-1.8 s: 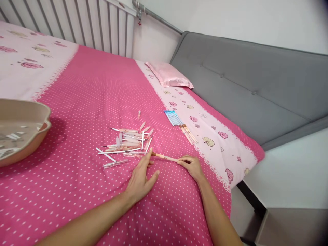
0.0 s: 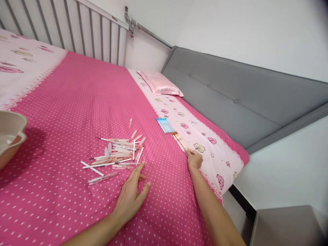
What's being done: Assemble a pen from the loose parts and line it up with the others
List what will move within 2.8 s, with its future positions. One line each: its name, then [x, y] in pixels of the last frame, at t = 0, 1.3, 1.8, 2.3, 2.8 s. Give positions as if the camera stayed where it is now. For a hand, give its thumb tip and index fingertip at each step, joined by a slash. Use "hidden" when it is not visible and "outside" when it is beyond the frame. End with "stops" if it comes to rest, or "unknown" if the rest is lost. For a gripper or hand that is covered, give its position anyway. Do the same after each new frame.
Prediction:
left hand: [146, 182]/[143, 163] [147, 187]/[149, 176] [146, 187]/[149, 179] [142, 162]/[141, 154] [150, 156]/[149, 147]
right hand: [188, 150]/[189, 150] [191, 155]/[190, 157] [182, 172]/[181, 170] [177, 188]/[176, 182] [181, 199]/[178, 187]

